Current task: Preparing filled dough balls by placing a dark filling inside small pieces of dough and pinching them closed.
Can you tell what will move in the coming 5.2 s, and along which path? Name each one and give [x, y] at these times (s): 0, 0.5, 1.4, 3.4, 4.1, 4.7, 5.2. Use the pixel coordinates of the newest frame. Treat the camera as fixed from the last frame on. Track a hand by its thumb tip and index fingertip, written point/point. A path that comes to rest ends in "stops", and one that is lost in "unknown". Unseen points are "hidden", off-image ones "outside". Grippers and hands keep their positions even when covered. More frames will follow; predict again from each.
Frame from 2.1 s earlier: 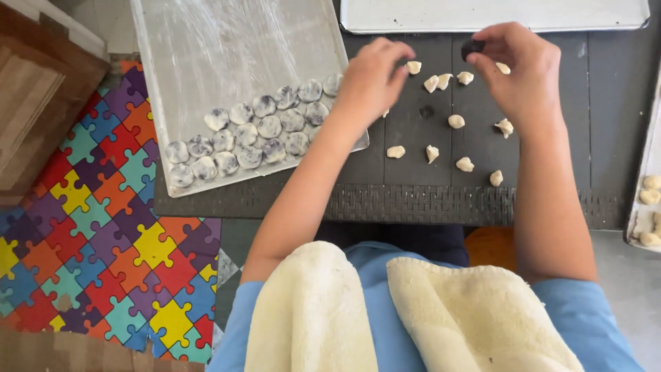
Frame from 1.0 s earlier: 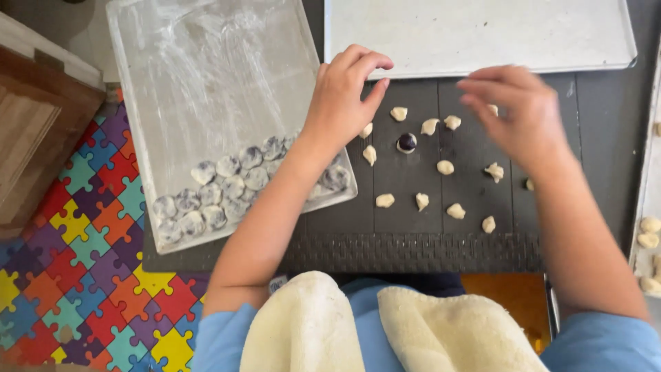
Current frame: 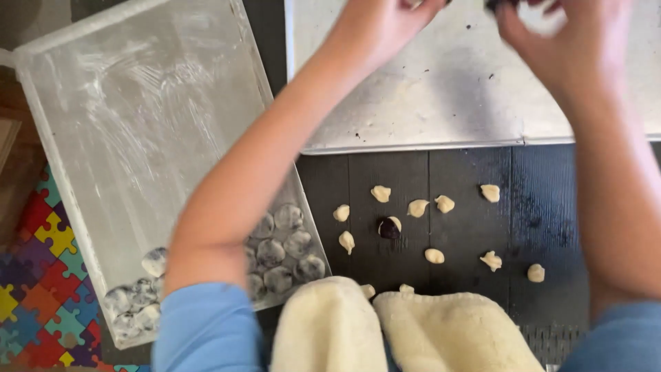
dark purple filling ball: [444, 2] [381, 204] [368, 218] stops
dark purple filling ball: [498, 4] [441, 205] [430, 208] stops
left hand: [436, 16]/[433, 1] [381, 205]/[375, 204] [203, 319]/[204, 300] unknown
right hand: [505, 41]/[517, 29] [450, 206]/[449, 197] outside [606, 355]/[592, 338] [565, 325]/[551, 315] [567, 323]/[552, 313] [569, 327]/[556, 315]

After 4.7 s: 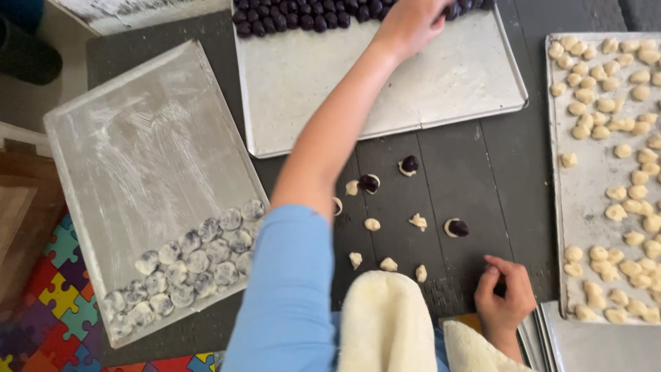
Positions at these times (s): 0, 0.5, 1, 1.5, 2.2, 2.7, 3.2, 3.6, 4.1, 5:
dark purple filling ball: hidden [408, 214] [373, 220] [369, 227] stops
dark purple filling ball: hidden hidden hidden hidden hidden hidden [326, 203] [255, 233] [306, 228] [339, 245]
dark purple filling ball: hidden hidden hidden hidden hidden hidden [317, 219] [258, 252] [305, 245] [324, 260]
dark purple filling ball: hidden hidden hidden hidden hidden hidden [306, 235] [251, 270] [292, 259] [317, 263]
dark purple filling ball: hidden hidden hidden hidden hidden hidden hidden hidden [426, 171] [359, 203]
left hand: [431, 15]/[437, 19] [412, 221]/[419, 222] [375, 226]/[364, 226] [448, 20]/[467, 6] outside outside [311, 210]/[332, 202] [244, 243]/[258, 236] [294, 238]/[300, 227] [307, 235]/[318, 222]
right hand: [500, 265]/[487, 259] [499, 266]/[488, 258] [503, 263]/[492, 256] [497, 262]/[488, 255] [511, 265]/[498, 261] [503, 264]/[492, 255] [478, 69]/[473, 67] [450, 25]/[468, 5] [417, 199]/[414, 185] [366, 209]/[357, 196]

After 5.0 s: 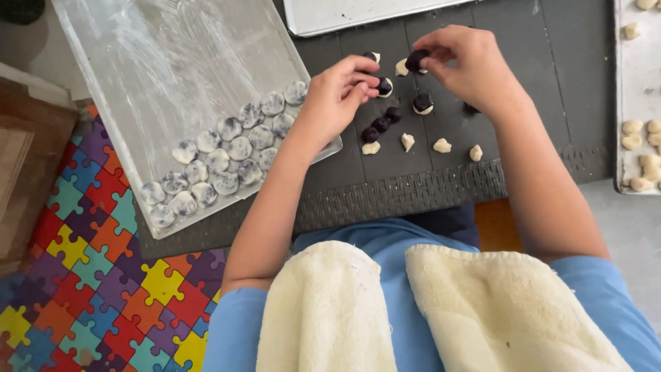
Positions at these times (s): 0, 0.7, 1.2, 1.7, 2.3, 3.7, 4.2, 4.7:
dark purple filling ball: [381, 124] [381, 124] [380, 126] [389, 74] [396, 74] stops
dark purple filling ball: [417, 61] [497, 105] [509, 116] [508, 120] [481, 151] [467, 155] stops
left hand: [366, 87]/[379, 72] [378, 103]/[386, 108] [378, 118]/[377, 124] [402, 76]/[399, 76] [409, 76]/[401, 76] outside unknown
right hand: [427, 63]/[418, 47] [504, 101]/[509, 92] [519, 114]/[525, 106] [520, 116]/[525, 108] [492, 152]/[497, 144] [533, 142]/[534, 134] [542, 146]/[531, 147] [539, 144]/[526, 149]

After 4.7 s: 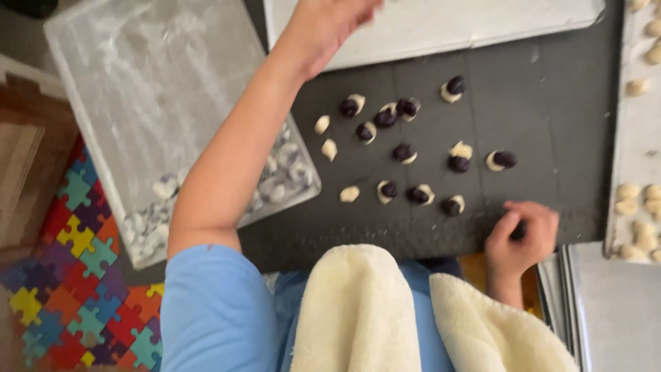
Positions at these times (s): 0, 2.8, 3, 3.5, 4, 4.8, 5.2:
dark purple filling ball: [450, 207] [450, 207] [450, 207] [450, 207] [450, 207] [450, 207] [469, 227]
dark purple filling ball: hidden hidden [345, 75] [296, 159] [302, 140] [316, 128] [316, 128]
dark purple filling ball: hidden hidden [357, 50] [309, 149] [343, 148] [323, 158] [323, 158]
right hand: [523, 210]/[510, 210] [442, 224]/[427, 220] [442, 198]/[432, 188] [340, 167]/[335, 144] [337, 161]/[331, 147] [463, 217]/[459, 202] [451, 233]/[455, 221]

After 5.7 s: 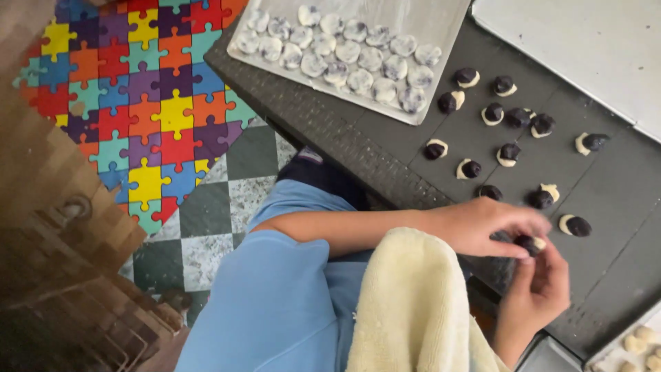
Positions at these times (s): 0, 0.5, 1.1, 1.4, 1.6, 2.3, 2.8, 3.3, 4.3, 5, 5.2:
dark purple filling ball: [527, 245] [516, 240] [514, 227] [509, 225] [519, 224] hidden hidden hidden hidden hidden hidden
small pale dough piece: [538, 244] [525, 237] [521, 222] [512, 228] [520, 230] [523, 227] [520, 223] [515, 220] outside stops
left hand: [523, 255]/[540, 238] [513, 241]/[527, 229] [516, 225]/[516, 219] [512, 228]/[515, 220] [520, 223]/[526, 221] [519, 231]/[566, 199] [519, 216]/[535, 216] [501, 215]/[512, 191] [309, 0]/outside [284, 14]/outside [292, 34]/outside
right hand: [527, 253]/[542, 239] [532, 248]/[535, 226] [514, 240]/[523, 229] [520, 235]/[527, 226] [519, 238]/[537, 225] [525, 238]/[538, 221] [526, 225]/[532, 220] [505, 215]/[533, 259] [554, 256]/[523, 249] [538, 267]/[532, 261] [549, 256]/[524, 254]

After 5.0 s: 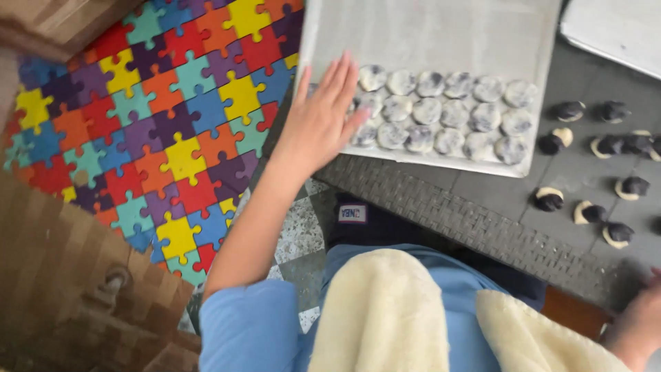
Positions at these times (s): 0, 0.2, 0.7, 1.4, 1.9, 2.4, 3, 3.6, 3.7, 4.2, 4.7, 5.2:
dark purple filling ball: [549, 202] [549, 202] [558, 195] [575, 212] [539, 206] [514, 201] [521, 200] [520, 195] [521, 197] hidden hidden hidden
small pale dough piece: [549, 193] [549, 193] [558, 197] [573, 204] [538, 198] [513, 200] [514, 196] [514, 195] [515, 196] [521, 187] [501, 188] [510, 191]
left hand: [372, 102]/[355, 55] [378, 117]/[362, 71] [537, 209]/[557, 178] [575, 216]/[590, 197] [536, 209]/[545, 191] [514, 198]/[512, 192] [514, 199]/[519, 188] [513, 196]/[526, 181] [513, 198]/[529, 180] [523, 194]/[529, 187] [529, 213]/[539, 175] [533, 192]/[537, 172]
right hand: [658, 278]/[644, 268] outside/[647, 272] [559, 215]/[572, 190] [568, 218]/[599, 188] [536, 220]/[553, 194] [524, 208]/[533, 200] [521, 212]/[535, 201] [523, 209]/[532, 192] [524, 205]/[529, 192] [527, 191]/[529, 190] [512, 192]/[539, 213] [505, 192]/[549, 218]

